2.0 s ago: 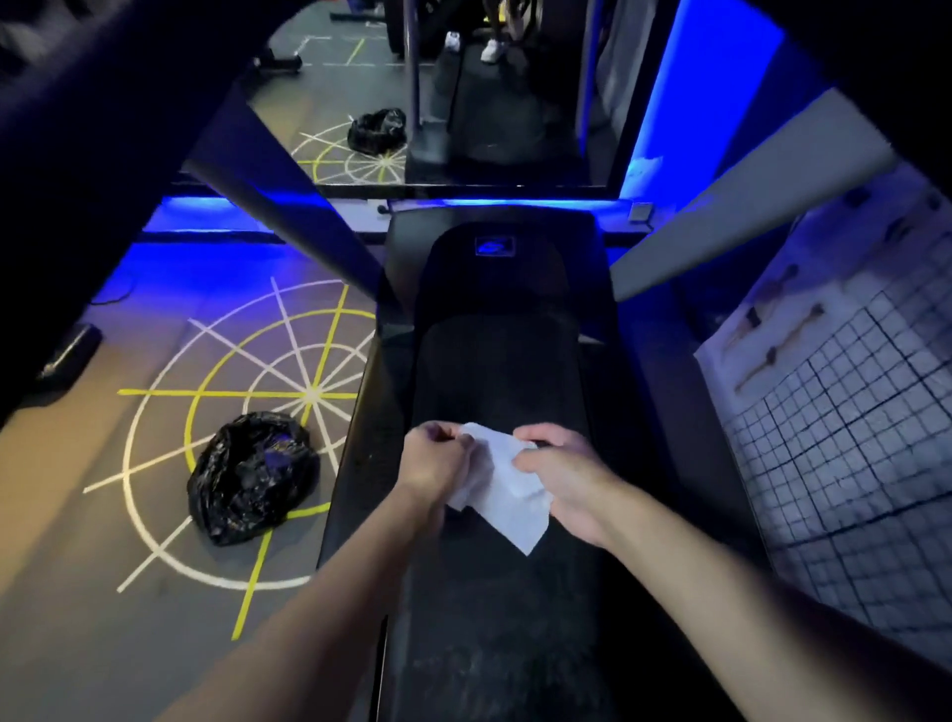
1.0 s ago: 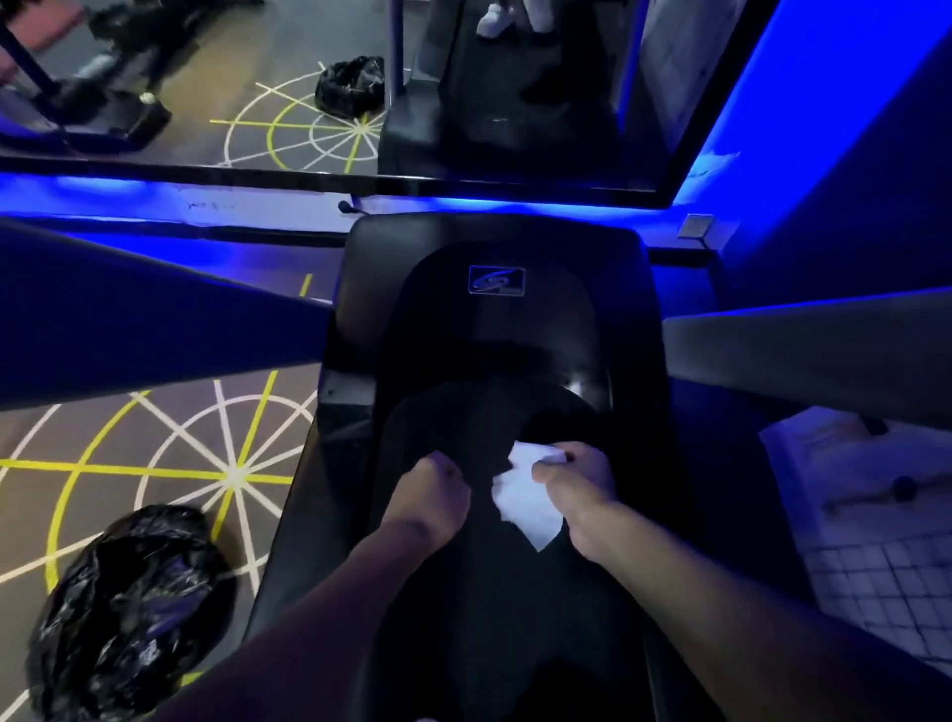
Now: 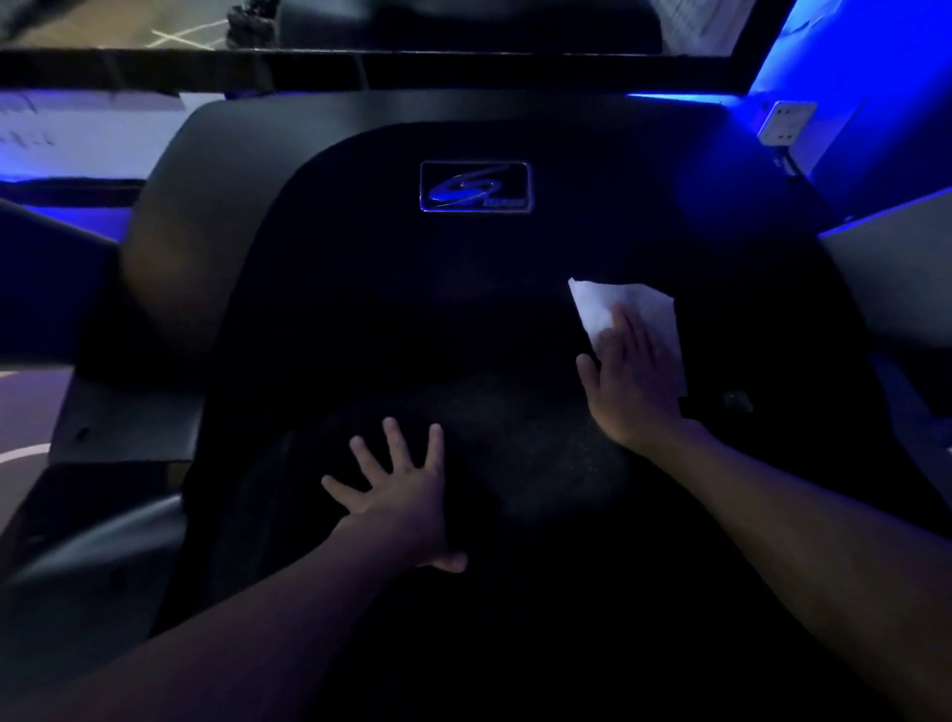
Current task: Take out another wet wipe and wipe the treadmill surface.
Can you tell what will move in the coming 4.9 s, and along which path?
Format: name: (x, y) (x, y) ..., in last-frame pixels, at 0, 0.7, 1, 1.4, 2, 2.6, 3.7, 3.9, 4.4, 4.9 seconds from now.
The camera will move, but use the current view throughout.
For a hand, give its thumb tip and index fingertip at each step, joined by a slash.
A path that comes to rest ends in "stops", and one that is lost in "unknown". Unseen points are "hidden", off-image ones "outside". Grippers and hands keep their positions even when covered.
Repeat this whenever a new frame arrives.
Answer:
white wet wipe: (628, 320) (292, 373) (443, 351) (700, 361) (636, 416) (537, 404) (362, 428) (360, 454) (487, 421) (531, 435)
left hand: (462, 563)/(435, 420) (367, 554)/(361, 442) (369, 549)/(370, 427) (415, 554)/(418, 443) (412, 608)/(404, 453) (389, 626)/(336, 476) (357, 624)/(286, 520) (360, 633)/(340, 515) (433, 652)/(390, 510) (445, 656)/(438, 502)
right hand: (580, 357)/(607, 329) (267, 418)/(260, 379) (420, 402)/(429, 355) (651, 413)/(672, 361) (572, 435)/(602, 399) (478, 423)/(509, 385) (339, 469)/(330, 423) (332, 512)/(324, 457) (434, 461)/(458, 406) (466, 467)/(482, 413)

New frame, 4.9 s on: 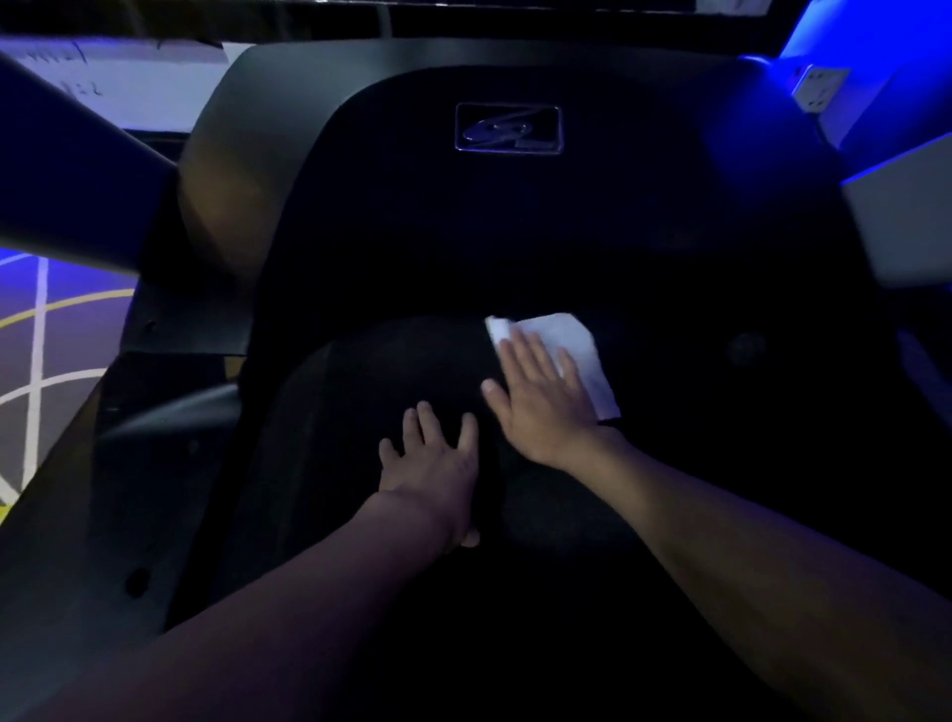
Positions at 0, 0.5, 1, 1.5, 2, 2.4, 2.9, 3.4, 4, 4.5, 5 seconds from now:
white wet wipe: (553, 354) (689, 373) (690, 358) (680, 364) (564, 378) (518, 362) (364, 375) (343, 378) (361, 409) (461, 385) (498, 394)
left hand: (470, 536)/(466, 408) (518, 543)/(480, 409) (516, 535)/(480, 412) (466, 547)/(468, 409) (417, 564)/(408, 418) (398, 560)/(344, 430) (398, 560)/(351, 474) (397, 562)/(363, 511) (393, 580)/(359, 486) (434, 568)/(371, 516) (428, 551)/(431, 471)
right hand: (492, 379)/(508, 335) (616, 376)/(641, 342) (670, 387)/(696, 353) (644, 384)/(649, 349) (509, 402)/(521, 354) (464, 376)/(481, 333) (326, 419)/(314, 370) (285, 427)/(279, 385) (334, 454)/(322, 401) (412, 413)/(425, 360) (464, 433)/(460, 382)

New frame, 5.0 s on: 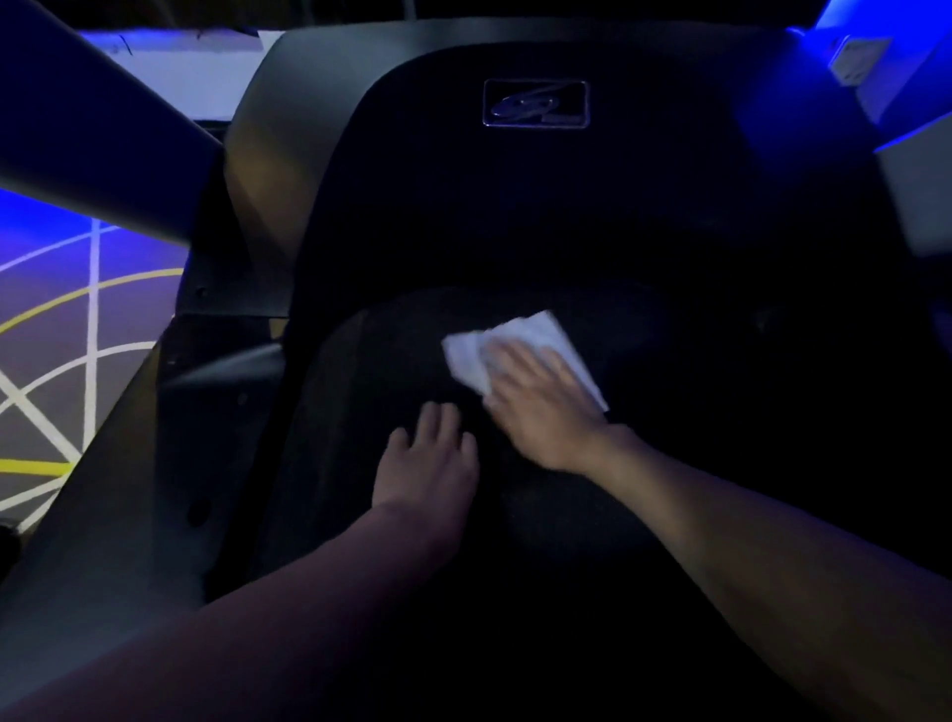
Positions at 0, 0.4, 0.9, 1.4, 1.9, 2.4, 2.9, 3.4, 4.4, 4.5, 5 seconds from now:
white wet wipe: (524, 356) (612, 345) (659, 355) (719, 384) (711, 398) (690, 381) (585, 375) (492, 382) (373, 392) (400, 380) (413, 419)
left hand: (457, 498)/(460, 427) (514, 544)/(530, 419) (625, 535)/(587, 405) (617, 530)/(585, 405) (538, 503)/(512, 404) (520, 546)/(504, 409) (452, 542)/(426, 413) (410, 580)/(396, 427) (402, 630)/(369, 569) (415, 586)/(382, 525) (423, 581)/(378, 519)
right hand: (492, 391)/(488, 345) (565, 366)/(581, 324) (628, 379)/(633, 351) (672, 402)/(685, 364) (655, 410)/(674, 369) (637, 392)/(655, 355) (547, 399)/(556, 352) (459, 420)/(462, 365) (348, 435)/(323, 401) (365, 417)/(349, 381) (396, 474)/(366, 434)

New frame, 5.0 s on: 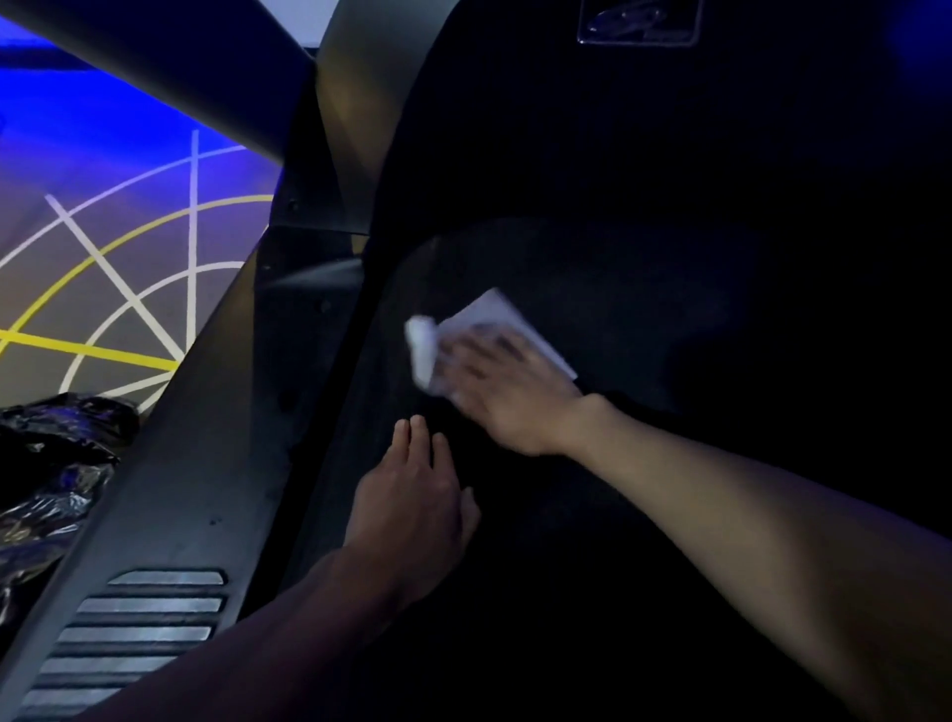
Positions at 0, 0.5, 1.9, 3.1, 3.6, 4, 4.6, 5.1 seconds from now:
white wet wipe: (479, 339) (549, 345) (714, 397) (771, 458) (680, 448) (590, 444) (501, 442) (478, 396)
left hand: (478, 484)/(440, 427) (501, 504)/(458, 416) (498, 495)/(500, 414) (505, 506)/(521, 424) (500, 554)/(469, 433) (438, 555)/(440, 443) (445, 555)/(406, 471) (434, 626)/(397, 487)
right hand: (459, 388)/(434, 350) (516, 394)/(495, 349) (702, 437)/(681, 402) (732, 492)/(722, 450) (641, 485)/(632, 424) (568, 485)/(550, 422) (482, 498)/(463, 437) (438, 448)/(435, 383)

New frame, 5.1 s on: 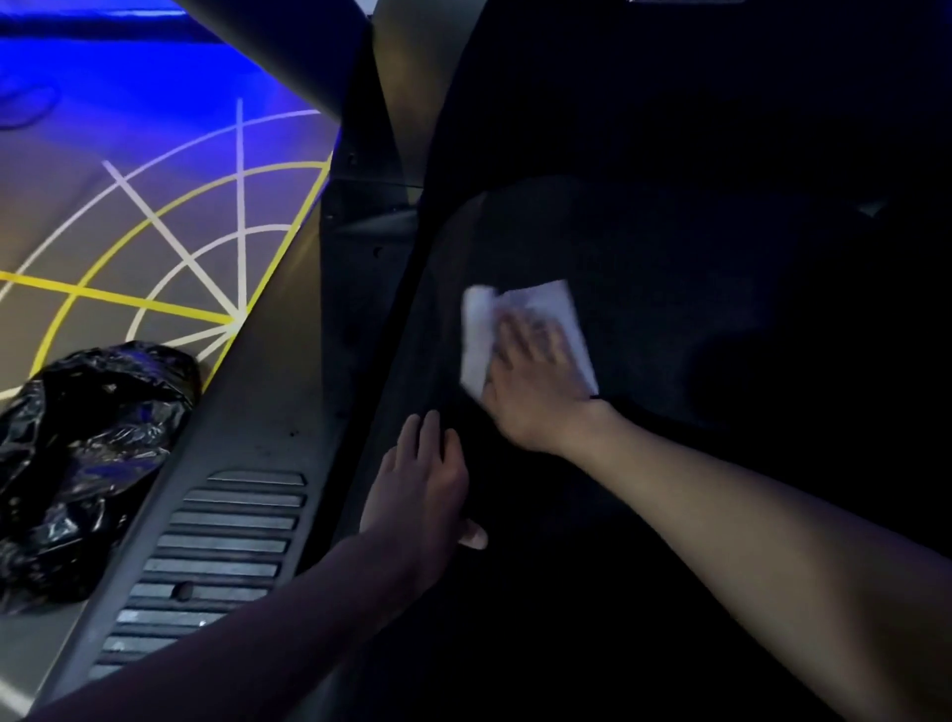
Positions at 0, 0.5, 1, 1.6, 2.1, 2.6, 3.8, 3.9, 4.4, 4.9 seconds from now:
white wet wipe: (525, 336) (492, 318) (419, 374) (483, 356) (492, 415) (594, 385) (799, 439) (758, 483) (859, 484) (865, 553)
left hand: (484, 532)/(451, 414) (481, 559)/(445, 421) (488, 567)/(487, 471) (447, 599)/(493, 470) (443, 612)/(443, 469) (523, 591)/(504, 434) (644, 690)/(635, 501) (639, 681)/(632, 500) (630, 671)/(634, 502) (628, 668)/(643, 508)
right hand: (487, 382)/(484, 324) (457, 350)/(454, 304) (389, 421)/(379, 378) (462, 385)/(449, 338) (479, 464)/(454, 410) (577, 411)/(577, 353) (770, 465)/(779, 405) (750, 521)/(736, 452) (818, 512)/(844, 452) (868, 579)/(838, 518)

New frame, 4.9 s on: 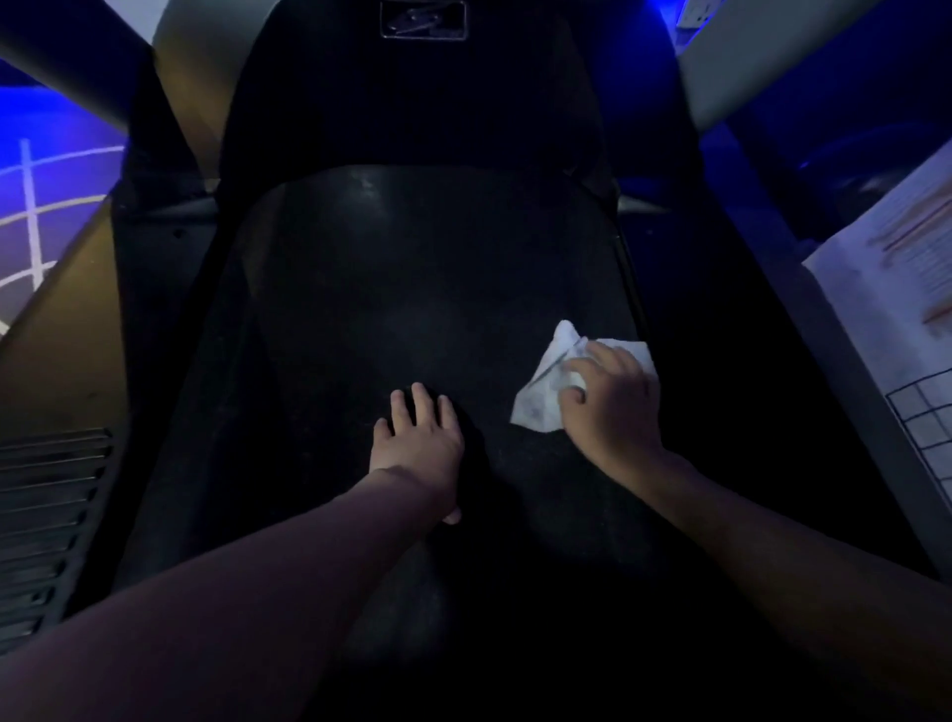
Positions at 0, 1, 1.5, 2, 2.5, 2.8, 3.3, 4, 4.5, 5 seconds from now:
white wet wipe: (580, 377) (542, 379) (485, 368) (404, 385) (349, 372) (304, 378) (248, 379) (345, 409) (474, 418) (529, 451)
left hand: (443, 516)/(436, 391) (389, 496)/(359, 406) (338, 497)/(301, 419) (284, 507)/(236, 429) (283, 503)/(199, 451) (258, 522)/(181, 468) (287, 563)/(181, 494) (318, 560)/(285, 464) (393, 563)/(338, 465) (468, 583)/(430, 475)
right hand: (577, 387)/(569, 364) (503, 394)/(507, 356) (455, 386)/(452, 342) (384, 416)/(365, 371) (314, 414)/(305, 365) (265, 421)/(255, 372) (213, 415)/(202, 372) (317, 455)/(298, 410) (447, 442)/(437, 393) (509, 485)/(492, 436)

